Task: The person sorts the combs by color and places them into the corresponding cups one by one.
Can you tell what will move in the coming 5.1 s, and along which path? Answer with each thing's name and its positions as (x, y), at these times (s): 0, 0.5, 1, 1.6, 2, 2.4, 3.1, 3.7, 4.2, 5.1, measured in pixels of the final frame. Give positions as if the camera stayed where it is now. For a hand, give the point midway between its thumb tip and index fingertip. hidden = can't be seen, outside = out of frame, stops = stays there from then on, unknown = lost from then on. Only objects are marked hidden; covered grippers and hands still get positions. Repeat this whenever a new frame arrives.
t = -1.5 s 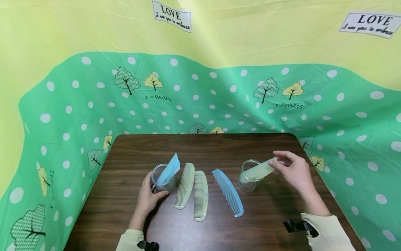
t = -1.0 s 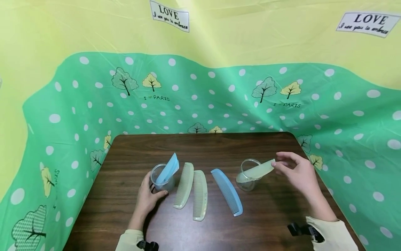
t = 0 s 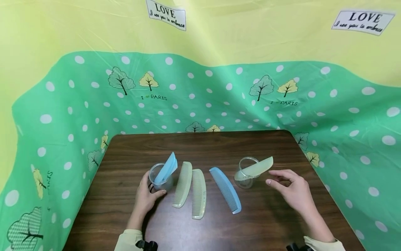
blue comb: (226, 189) (226, 189) (226, 189) (226, 189) (226, 189) (226, 189) (226, 187) (226, 189) (227, 187) (226, 180)
right hand: (275, 177) (265, 188) (255, 195) (248, 201) (244, 202) (241, 202) (243, 203) (243, 201) (244, 197) (246, 186)

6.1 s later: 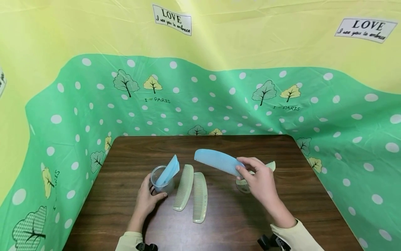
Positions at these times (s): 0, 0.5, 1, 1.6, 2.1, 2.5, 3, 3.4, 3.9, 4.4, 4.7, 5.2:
blue comb: (219, 161) (212, 157) (204, 157) (193, 161) (186, 163) (182, 165) (175, 168) (171, 171) (168, 173) stops
right hand: (244, 164) (239, 159) (230, 157) (216, 158) (206, 159) (200, 160) (190, 162) (184, 162) (179, 163) (176, 164) (175, 163) (179, 165)

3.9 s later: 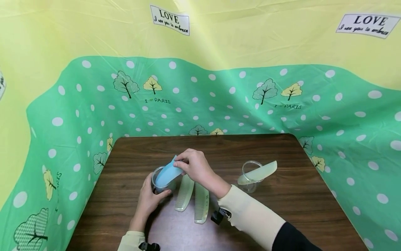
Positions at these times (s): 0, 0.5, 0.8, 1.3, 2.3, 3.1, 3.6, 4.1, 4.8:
right hand: (179, 163) (176, 164) (175, 164) (179, 166) (194, 169) (199, 172) (202, 173) (202, 176) (204, 178)

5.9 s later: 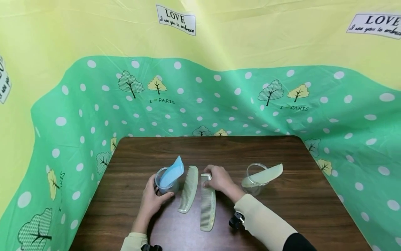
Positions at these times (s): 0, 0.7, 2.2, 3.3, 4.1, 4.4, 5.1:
pale green comb: (208, 202) (209, 203) (224, 188) (249, 174) (273, 168) (279, 167) (276, 170)
right hand: (210, 180) (212, 179) (238, 167) (272, 160) (299, 158) (307, 158) (300, 161)

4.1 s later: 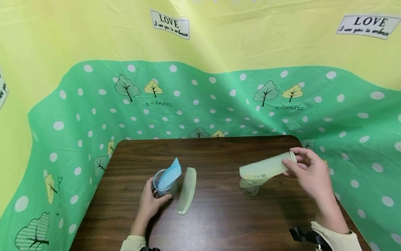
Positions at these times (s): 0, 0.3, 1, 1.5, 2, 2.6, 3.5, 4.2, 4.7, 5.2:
pale green comb: (268, 167) (273, 166) (271, 169) (265, 172) (261, 173) (259, 175) (258, 178) (260, 174) stops
right hand: (293, 156) (301, 157) (295, 159) (286, 161) (281, 161) (278, 162) (278, 160) (265, 160) (260, 160) (243, 163)

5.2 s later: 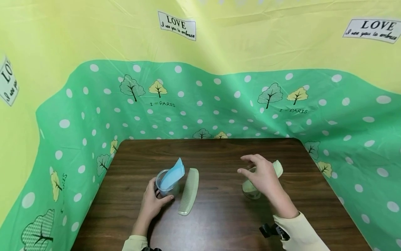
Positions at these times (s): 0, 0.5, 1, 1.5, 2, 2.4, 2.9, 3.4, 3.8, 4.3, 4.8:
right hand: (247, 165) (234, 169) (223, 172) (215, 177) (208, 179) (203, 178) (200, 178) stops

